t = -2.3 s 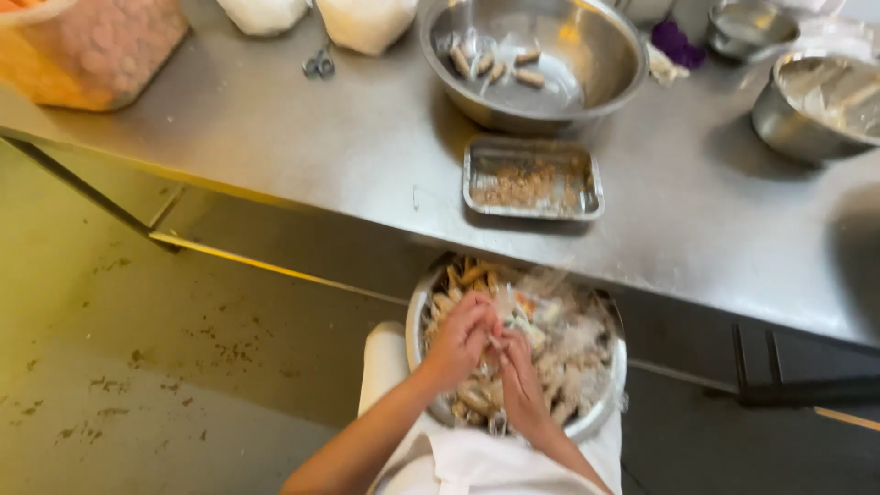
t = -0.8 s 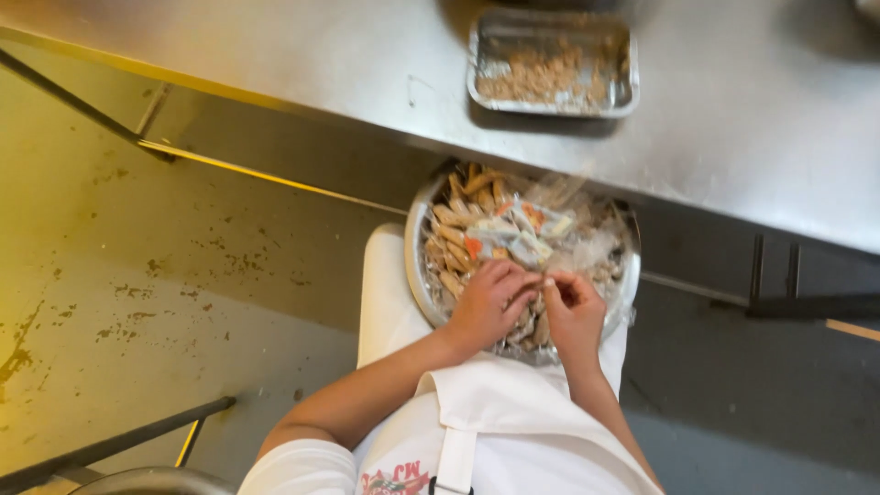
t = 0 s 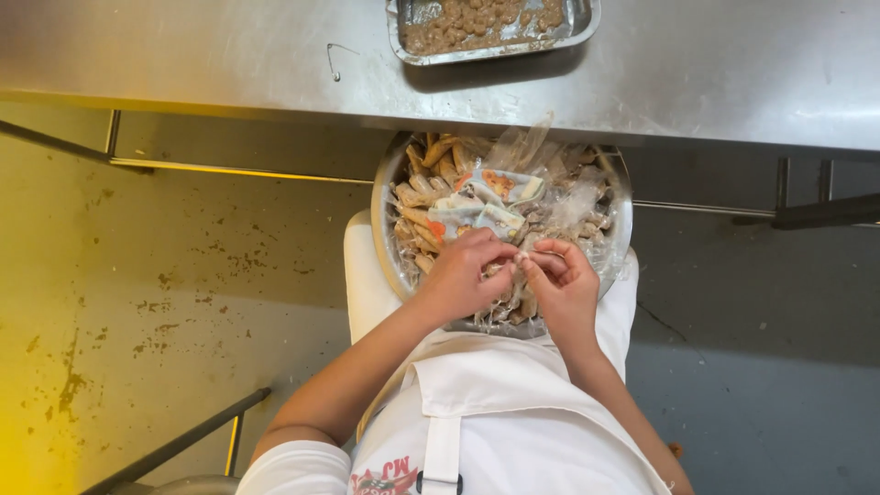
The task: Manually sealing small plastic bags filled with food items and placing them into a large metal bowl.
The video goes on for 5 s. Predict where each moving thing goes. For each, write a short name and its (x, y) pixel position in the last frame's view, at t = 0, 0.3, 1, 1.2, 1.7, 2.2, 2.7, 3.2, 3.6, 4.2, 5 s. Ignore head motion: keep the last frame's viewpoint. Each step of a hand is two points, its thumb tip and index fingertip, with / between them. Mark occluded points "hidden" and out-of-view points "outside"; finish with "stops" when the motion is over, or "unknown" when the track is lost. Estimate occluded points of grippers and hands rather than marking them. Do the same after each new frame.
metal safety pin: (335, 60) (335, 60) (335, 60) (335, 60) (335, 60) (335, 60) (335, 60) (335, 60) (335, 60) (328, 80) hidden
white cloth with orange print: (484, 203) (484, 203) (521, 215) (519, 227) (479, 244) stops
small filled plastic bag: (520, 261) (528, 258) (527, 233) (513, 234) hidden hidden hidden hidden hidden hidden hidden
small filled plastic bag: hidden hidden hidden hidden hidden (553, 235) (535, 243) (530, 233) (499, 224) (520, 230) (501, 224)
left hand: (510, 266)/(512, 259) (524, 255)/(526, 251) (523, 241)/(521, 212) (516, 222)/(515, 220) (501, 208)/(491, 155) unknown
right hand: (523, 263)/(535, 244) (531, 258)/(538, 248) (533, 230)/(525, 232) (520, 237)/(515, 231) (546, 224)/(535, 218) (541, 227)/(548, 247) (529, 240)/(536, 235) (527, 240)/(506, 240) (515, 247)/(506, 264) (523, 225)/(512, 230) (529, 201)/(523, 194)

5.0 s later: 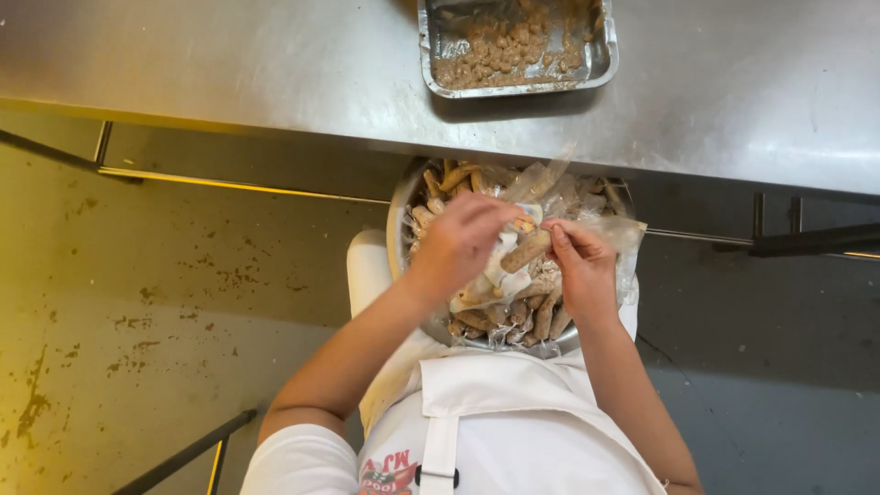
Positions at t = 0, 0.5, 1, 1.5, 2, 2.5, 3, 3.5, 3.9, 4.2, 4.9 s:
white cloth with orange print: (495, 278) (495, 278) (495, 278) (495, 278) (495, 278) (495, 278) (495, 278) (495, 278) (522, 262) (531, 264) (506, 283)
small filled plastic bag: (527, 250) (543, 247) (549, 253) (545, 219) (536, 254) (533, 259) (519, 284) (535, 277) (545, 265) (522, 261) hidden
left hand: (501, 219)/(522, 214) (538, 237)/(549, 231) (408, 110)/(412, 87) (546, 240)/(554, 258) (535, 237)/(535, 254) (528, 258)/(530, 252) (519, 273)/(519, 266) (534, 264)/(533, 264) (525, 247)/(527, 231) (524, 245)/(525, 251) (538, 268)/(554, 241)
right hand: (555, 229)/(549, 223) (553, 228)/(550, 223) (563, 232)/(550, 238) (578, 211)/(570, 213) (536, 256)/(535, 253) (535, 253)/(532, 247) (526, 268)/(537, 258) (538, 267)/(529, 265) (555, 254)/(541, 256) (523, 269)/(518, 265) (599, 243)/(594, 234)

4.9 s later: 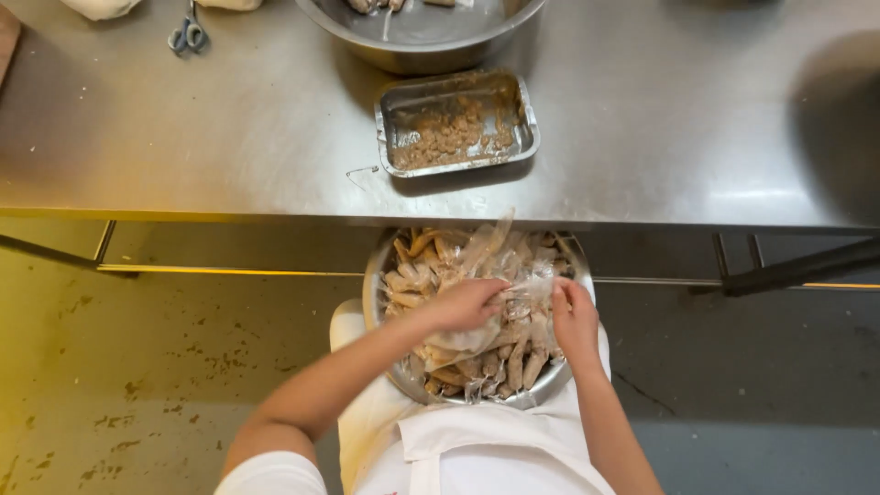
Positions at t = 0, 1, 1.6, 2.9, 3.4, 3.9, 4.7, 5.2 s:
metal safety pin: (360, 173) (360, 173) (366, 178) hidden (337, 182) stops
white cloth with orange print: (465, 330) (461, 281) stops
small filled plastic bag: (540, 292) (504, 297) (498, 312) (514, 289) (495, 264) (485, 295) (490, 329) (494, 317)
left hand: (496, 316)/(509, 290) (515, 261)/(519, 283) (368, 216)/(362, 186) (350, 165)/(349, 157) (511, 287)/(516, 302) (487, 286)/(491, 283) (484, 326)/(486, 320) (492, 311)/(492, 304)
right hand: (554, 291)/(550, 284) (514, 291)/(499, 281) (498, 311)/(493, 322) (521, 278)/(514, 280) (523, 258)/(521, 261) (486, 302)/(488, 294) (493, 324)/(501, 314) (502, 317)/(494, 301)

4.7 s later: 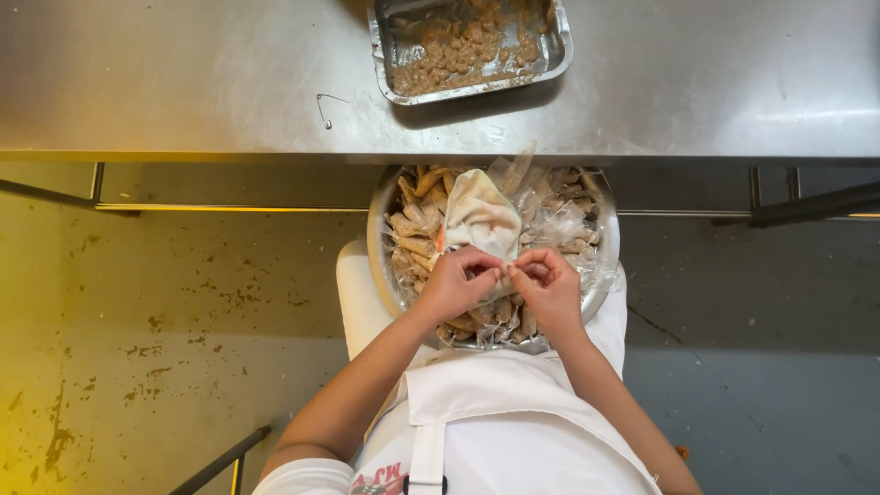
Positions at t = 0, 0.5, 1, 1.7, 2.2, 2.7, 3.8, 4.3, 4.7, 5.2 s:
white cloth with orange print: (481, 228) (481, 228) (481, 228) (493, 266) (463, 263) stops
small filled plastic bag: (505, 276) (509, 265) (514, 263) (501, 259) hidden hidden hidden hidden hidden hidden
small filled plastic bag: hidden hidden hidden hidden (541, 242) (509, 189) (473, 221) (508, 223) (495, 220) (500, 221)
left hand: (498, 274)/(500, 267) (507, 260)/(508, 252) (510, 251)/(512, 249) (503, 251)/(501, 242) (497, 232)/(480, 174) (470, 84)/(461, 30) (432, 155)/(441, 169) (339, 160)/(327, 128) (476, 206)/(485, 201) (406, 140)/(410, 130)
right hand: (508, 271)/(517, 261) (518, 264)/(509, 247) (522, 255)/(513, 243) (505, 259)/(498, 258) (554, 231)/(543, 227) (517, 170)/(514, 172) (495, 233)/(488, 248) (512, 226)/(505, 227) (519, 203)/(517, 195) (512, 212)/(507, 205)

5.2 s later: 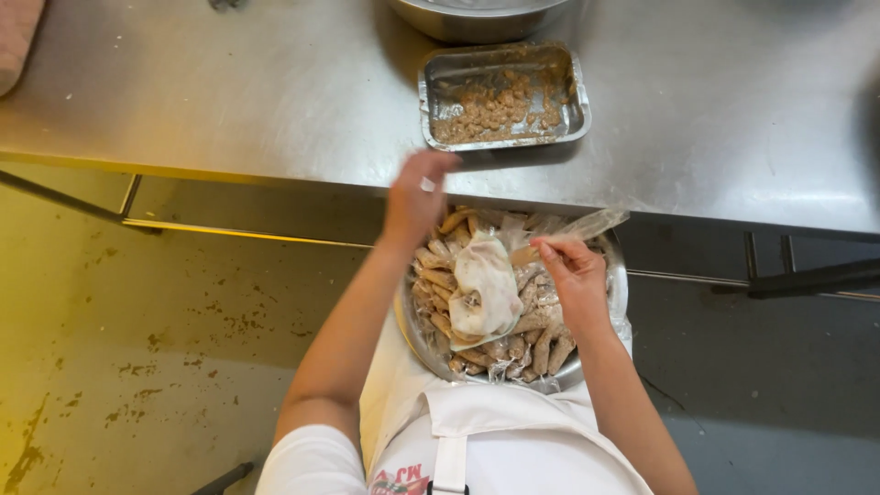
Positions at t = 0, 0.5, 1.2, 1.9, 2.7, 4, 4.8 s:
white cloth with orange print: (484, 289) (484, 289) (484, 289) (484, 289) (504, 295) (496, 313) (496, 313)
small filled plastic bag: (528, 254) (519, 252) (527, 269) (518, 296) (525, 283) hidden hidden
small filled plastic bag: hidden hidden hidden hidden hidden (537, 241) (516, 252)
left hand: (451, 176)/(456, 168) (533, 252)/(522, 254) (520, 275)/(521, 264) (515, 298)/(515, 289) (523, 287)/(522, 257) (536, 241)/(538, 231) (459, 175)/(454, 172)
right hand: (540, 247)/(536, 241) (517, 255)/(515, 258) (529, 269)/(527, 262) (517, 296)/(522, 290) (527, 286)/(521, 285) (549, 228)/(540, 224) (527, 263)/(519, 277)

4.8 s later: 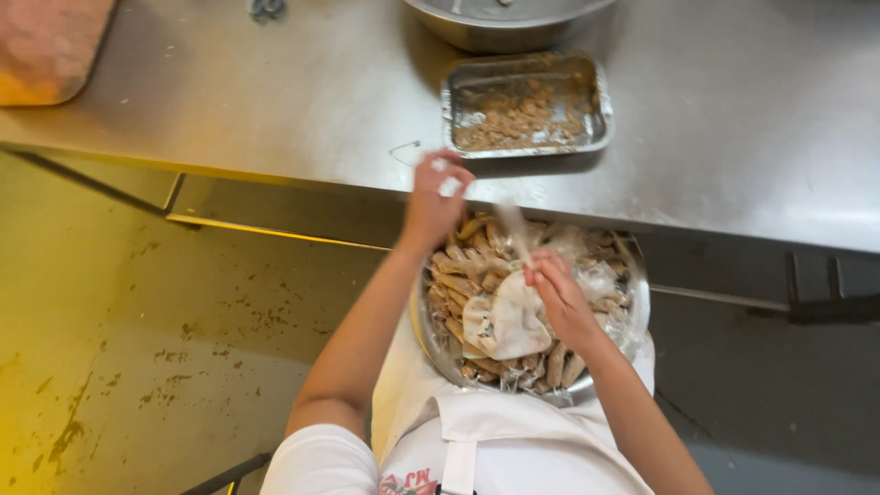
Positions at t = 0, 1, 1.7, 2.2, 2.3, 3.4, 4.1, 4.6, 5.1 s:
small filled plastic bag: (527, 258) (542, 270) (537, 269) (536, 278) (532, 265) (525, 284) (534, 298) (525, 300) (544, 324)
left hand: (471, 182)/(466, 179) (531, 244)/(542, 244) (508, 229)/(514, 231) (486, 211)/(474, 188) (533, 267)/(535, 244) (521, 285)/(524, 283) (526, 300)/(524, 297) (519, 302)/(524, 298) (528, 283)/(529, 277)
right hand: (537, 270)/(529, 284) (575, 250)/(566, 247) (560, 254)/(556, 256) (541, 262)/(534, 269) (529, 267)/(528, 267) (530, 285)/(527, 283) (536, 293)/(538, 280) (525, 302)/(527, 296) (549, 298)/(537, 305)

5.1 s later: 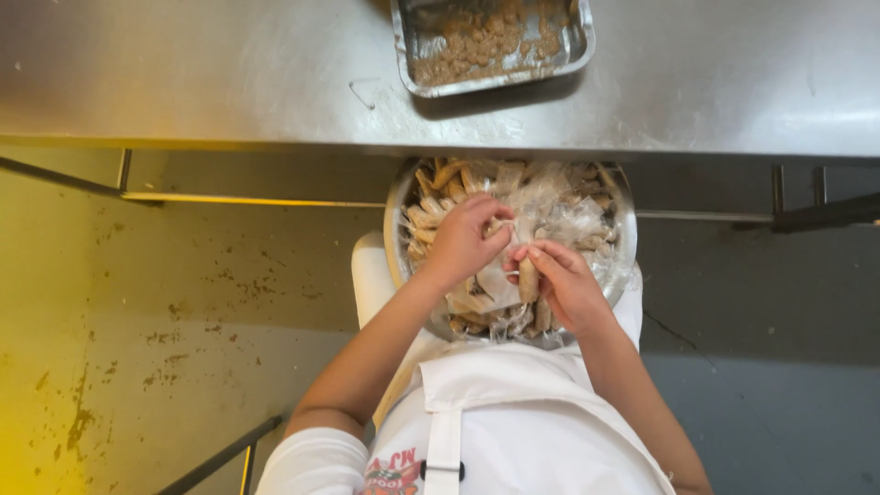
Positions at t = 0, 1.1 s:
white cloth with orange print: (492, 272) (509, 258)
left hand: (509, 236)/(509, 228) (530, 262)/(521, 233)

